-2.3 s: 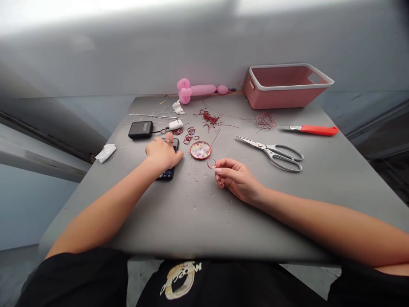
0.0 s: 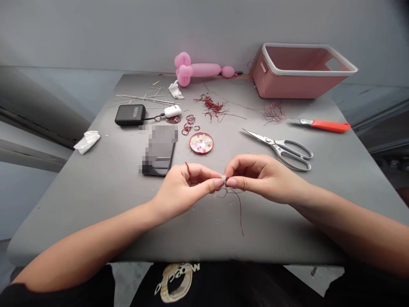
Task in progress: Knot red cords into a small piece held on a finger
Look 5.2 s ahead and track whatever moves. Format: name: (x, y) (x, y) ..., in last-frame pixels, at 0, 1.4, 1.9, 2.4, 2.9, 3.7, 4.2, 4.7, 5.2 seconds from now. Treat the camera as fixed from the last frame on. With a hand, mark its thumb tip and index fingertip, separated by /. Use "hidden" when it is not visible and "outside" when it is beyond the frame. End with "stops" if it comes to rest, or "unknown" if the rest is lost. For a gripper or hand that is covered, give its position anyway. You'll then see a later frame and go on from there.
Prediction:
red knotted cord piece with bead: (224, 181) (223, 180) (222, 184) (229, 193) (231, 191) (222, 177) (229, 186) (226, 181) (225, 182)
left hand: (228, 188)/(223, 182) (226, 178)/(217, 179) (226, 184)/(220, 185) (235, 204)/(227, 205) (231, 198)/(229, 201) (219, 183)/(224, 182) (228, 194)/(232, 193) (226, 181)/(226, 181) (221, 183)/(227, 182)
right hand: (225, 186)/(227, 183) (225, 182)/(224, 183) (226, 181)/(228, 186) (232, 186)/(234, 192) (258, 148)/(253, 148) (240, 184)/(237, 191) unknown

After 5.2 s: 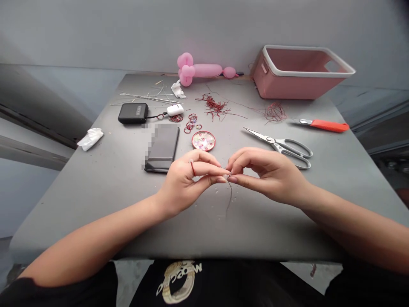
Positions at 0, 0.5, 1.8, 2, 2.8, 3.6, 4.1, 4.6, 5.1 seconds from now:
red knotted cord piece with bead: (228, 177) (227, 179) (230, 180) (231, 182) (236, 188) (235, 195) (231, 184) (232, 195) (232, 185)
left hand: (225, 178)/(231, 177) (230, 179)/(225, 178) (238, 179)/(222, 183) (238, 180)/(225, 184) (237, 193)/(234, 192) (232, 197)/(234, 196) (226, 187)/(226, 189) (229, 199)/(232, 201) (236, 191)/(234, 189)
right hand: (229, 181)/(233, 180) (229, 187)/(229, 183) (228, 189)/(229, 184) (231, 184)/(234, 185) (242, 183)/(234, 189) (247, 199)/(245, 202) (245, 185)/(243, 199) (242, 193)/(243, 209) (241, 192)/(236, 197)

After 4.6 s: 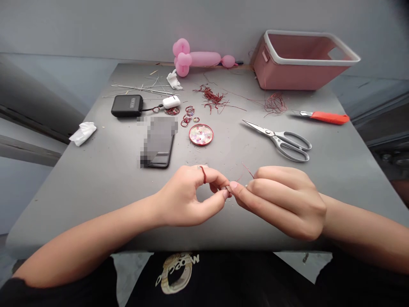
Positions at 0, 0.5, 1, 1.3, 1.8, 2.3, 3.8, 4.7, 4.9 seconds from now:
red knotted cord piece with bead: (229, 189) (230, 179) (228, 177) (227, 178) (214, 155) (205, 148) (222, 173) (217, 166) (221, 166)
left hand: (226, 193)/(229, 195) (233, 185)/(231, 182) (237, 188)/(229, 181) (236, 188)/(229, 180) (217, 158)/(212, 156) (206, 143)/(201, 142) (228, 170)/(210, 166) (220, 164)/(214, 159) (221, 165)/(216, 161)
right hand: (239, 187)/(240, 203) (238, 186)/(233, 191) (237, 186)/(233, 201) (239, 185)/(233, 195) (225, 176)/(214, 161) (221, 182)/(206, 179) (221, 175)/(227, 173) (221, 166)/(218, 167) (220, 167)/(220, 169)

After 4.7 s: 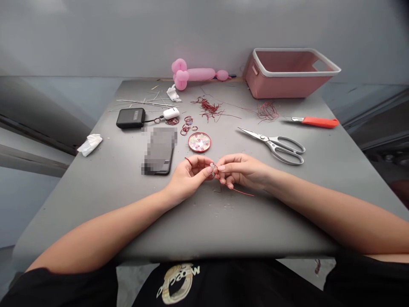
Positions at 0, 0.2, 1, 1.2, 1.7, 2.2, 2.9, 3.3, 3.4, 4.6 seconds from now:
red knotted cord piece with bead: (215, 171) (218, 171) (222, 179) (223, 178) (221, 181) (216, 170) (216, 170) (217, 172) (216, 170) (218, 179)
left hand: (217, 169)/(212, 164) (218, 170)/(214, 166) (225, 176)/(221, 180) (225, 176)/(221, 178) (218, 188)/(223, 188) (208, 175)/(217, 172) (216, 176)/(217, 174) (218, 174)/(219, 175) (218, 172)/(217, 172) (222, 181)/(209, 171)
right hand: (218, 171)/(216, 172) (217, 172)/(219, 174) (227, 170)/(228, 172) (223, 169)/(226, 168) (232, 177)/(227, 182) (226, 178)/(219, 177) (226, 179)/(218, 180) (224, 179)/(218, 178) (224, 179)/(216, 176) (217, 183)/(223, 179)

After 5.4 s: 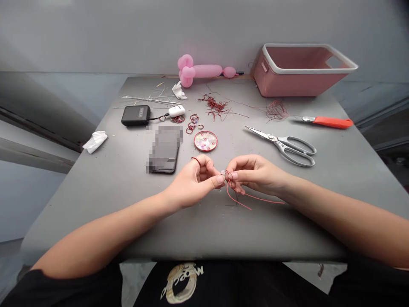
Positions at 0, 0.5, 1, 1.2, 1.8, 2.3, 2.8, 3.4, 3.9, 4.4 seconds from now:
red knotted cord piece with bead: (228, 178) (233, 185) (231, 184) (226, 177) (225, 180) (230, 173) (230, 173) (222, 166) (225, 169) (230, 181)
left hand: (231, 180)/(212, 173) (241, 183)/(230, 188) (225, 190)/(233, 193) (221, 182)/(224, 184) (223, 183)/(222, 185) (229, 180)/(233, 176) (230, 179)/(235, 176) (218, 169)/(217, 163) (226, 173)/(218, 167) (233, 186)/(224, 175)
right hand: (227, 179)/(229, 180) (241, 167)/(237, 176) (240, 179)/(238, 188) (242, 175)/(233, 184) (240, 178)/(239, 191) (238, 182)/(234, 184) (241, 182)/(231, 186) (235, 170)/(229, 172) (234, 181)/(233, 185) (233, 186)/(232, 179)

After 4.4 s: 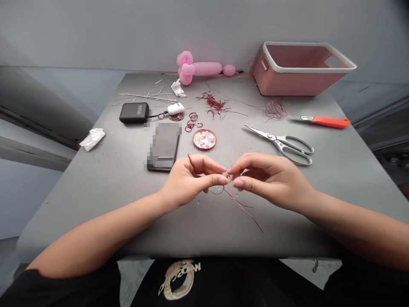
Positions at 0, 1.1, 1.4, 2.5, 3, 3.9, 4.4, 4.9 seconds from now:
left hand: (232, 184)/(222, 173) (230, 181)/(220, 175) (230, 178)/(221, 172) (231, 177)/(220, 176) (232, 180)/(218, 172) (221, 189)/(230, 187) (222, 188)/(230, 192) (225, 182)/(222, 178)
right hand: (231, 184)/(230, 177) (225, 178)/(233, 182) (225, 176)/(230, 179) (235, 163)/(236, 171) (229, 173)/(221, 169) (241, 183)/(234, 184) (243, 192)/(234, 199) (240, 183)/(231, 184)

